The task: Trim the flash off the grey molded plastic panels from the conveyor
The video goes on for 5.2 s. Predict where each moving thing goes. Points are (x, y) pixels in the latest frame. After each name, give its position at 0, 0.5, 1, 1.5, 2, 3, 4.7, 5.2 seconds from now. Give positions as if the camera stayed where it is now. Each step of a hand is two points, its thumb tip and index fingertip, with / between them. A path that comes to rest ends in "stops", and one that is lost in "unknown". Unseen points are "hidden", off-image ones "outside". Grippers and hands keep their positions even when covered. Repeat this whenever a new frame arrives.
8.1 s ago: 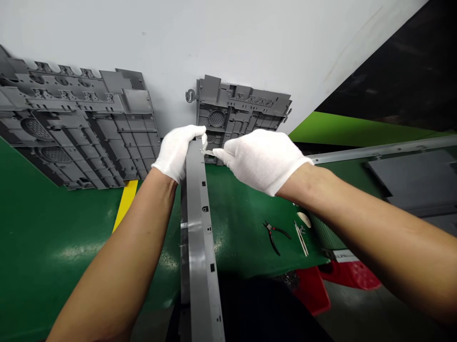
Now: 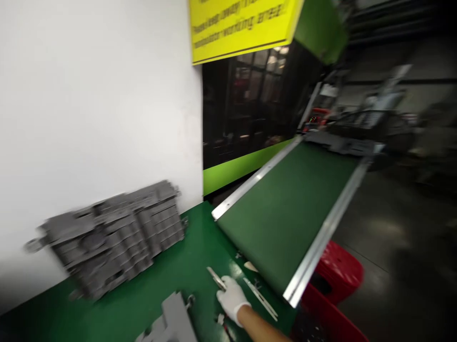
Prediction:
slim silver utility knife: (217, 279) (226, 273) stops
red and black flush cutters: (226, 326) outside outside outside outside outside outside outside

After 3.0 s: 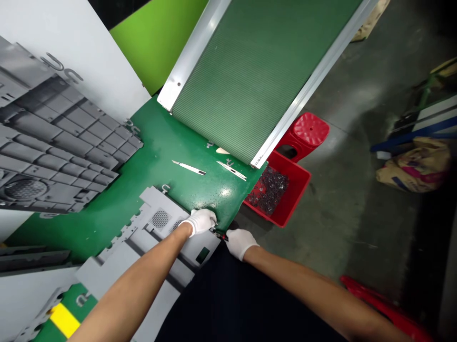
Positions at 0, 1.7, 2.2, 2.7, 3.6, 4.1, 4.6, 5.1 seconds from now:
grey molded plastic panel: (143, 266) (140, 264) (140, 258) (148, 248) (142, 243) (140, 246) stops
red and black flush cutters: (223, 237) (242, 225) (242, 224) (225, 221) (173, 202) (174, 198) (171, 200) (182, 201)
grey hook-shaped plastic tab: (214, 229) (215, 215) (239, 202) hidden hidden hidden hidden hidden
grey hook-shaped plastic tab: (166, 188) (166, 188) (166, 188) (166, 190) (167, 199) (169, 196) stops
left hand: (212, 224)/(215, 226) (217, 223)/(218, 224) (228, 194)/(234, 197) (167, 179)/(161, 189) (169, 182)/(162, 194) (170, 183)/(166, 192) (169, 184)/(166, 192) (164, 190)/(165, 190)
right hand: (228, 238)/(229, 240) (239, 230)/(239, 235) (240, 227)/(239, 232) (223, 222)/(227, 228) (164, 201)/(180, 208) (164, 199)/(182, 206) (164, 199)/(181, 205) (176, 199)/(188, 212)

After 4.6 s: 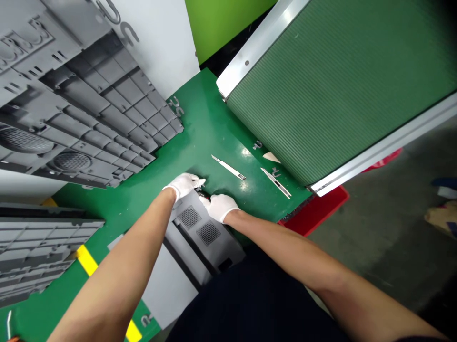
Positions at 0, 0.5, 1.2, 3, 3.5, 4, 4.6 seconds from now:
grey molded plastic panel: (179, 256) (179, 255) (177, 258) (176, 288) hidden hidden (170, 258)
red and black flush cutters: (204, 196) (215, 200) (226, 213) (283, 237) (264, 230) (255, 237) (232, 215)
grey hook-shaped plastic tab: (146, 320) (146, 320) (146, 320) hidden hidden (224, 208) (223, 207)
left hand: (207, 181)/(201, 187) (202, 188)/(202, 187) (198, 187)/(202, 186) (206, 271)/(210, 247) unknown
right hand: (200, 197)/(213, 204) (214, 201)/(220, 214) (225, 215)/(229, 229) (283, 237)/(277, 251) (266, 232)/(263, 247) (257, 240)/(261, 252) (232, 221)/(241, 223)

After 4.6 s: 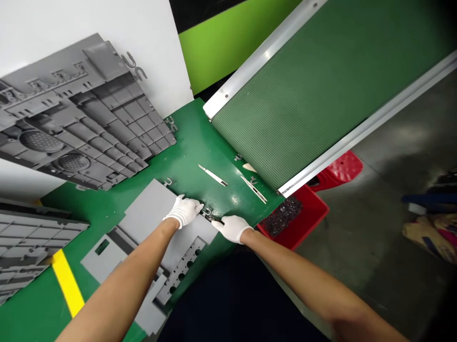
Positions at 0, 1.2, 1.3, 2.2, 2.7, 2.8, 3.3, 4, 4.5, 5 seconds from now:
red and black flush cutters: (214, 218) (216, 221) (214, 220) (216, 219) (220, 217) (219, 219) (214, 222) (222, 227) (211, 225) (211, 225)
left hand: (203, 204)/(198, 212) (216, 210)/(204, 217) (216, 208)/(204, 217) (214, 212)/(206, 215) (212, 203)/(203, 210) (212, 204)/(203, 210) (206, 211)/(206, 216) (206, 218)/(205, 221) (207, 217)/(207, 218) (208, 213)/(206, 215)
right hand: (212, 222)/(222, 227) (211, 223)/(221, 226) (211, 224)/(220, 226) (210, 222)/(220, 227) (219, 219)/(227, 228) (218, 220)/(225, 230) (216, 225)/(224, 234) (222, 227)/(230, 236) (209, 227)/(218, 235) (210, 227)/(220, 233)

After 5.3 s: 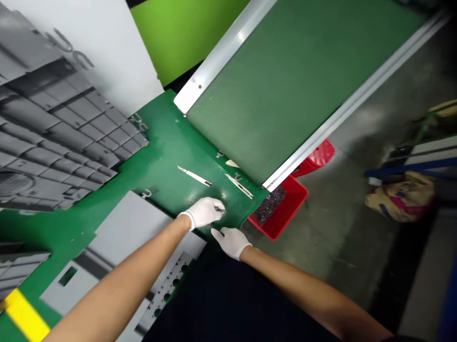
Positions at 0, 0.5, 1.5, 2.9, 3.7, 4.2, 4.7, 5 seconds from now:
grey molded plastic panel: (125, 271) (137, 269) (134, 267) (139, 279) (139, 276) (137, 274) (132, 280) (131, 281)
red and black flush cutters: (216, 228) (204, 226) (152, 205) (154, 209) (153, 208) (154, 207) (171, 210) (181, 212)
grey hook-shaped plastic tab: (220, 209) (255, 204) stops
grey hook-shaped plastic tab: (146, 193) (150, 192) (137, 192) (142, 200) (142, 200) (141, 198) (141, 195) (143, 193)
left hand: (223, 215)/(225, 213) (155, 182)/(150, 189) (142, 185)/(144, 192) (156, 193)/(148, 203) (158, 195)/(154, 202) (157, 191)/(152, 199) (150, 188)/(147, 199) (148, 187)/(147, 197)
right hand: (213, 229)/(220, 239) (204, 229)/(212, 239) (150, 206)/(166, 214) (149, 212)/(166, 218) (148, 211)/(165, 217) (150, 209)/(168, 215) (169, 210)/(181, 223) (179, 214)/(190, 229)

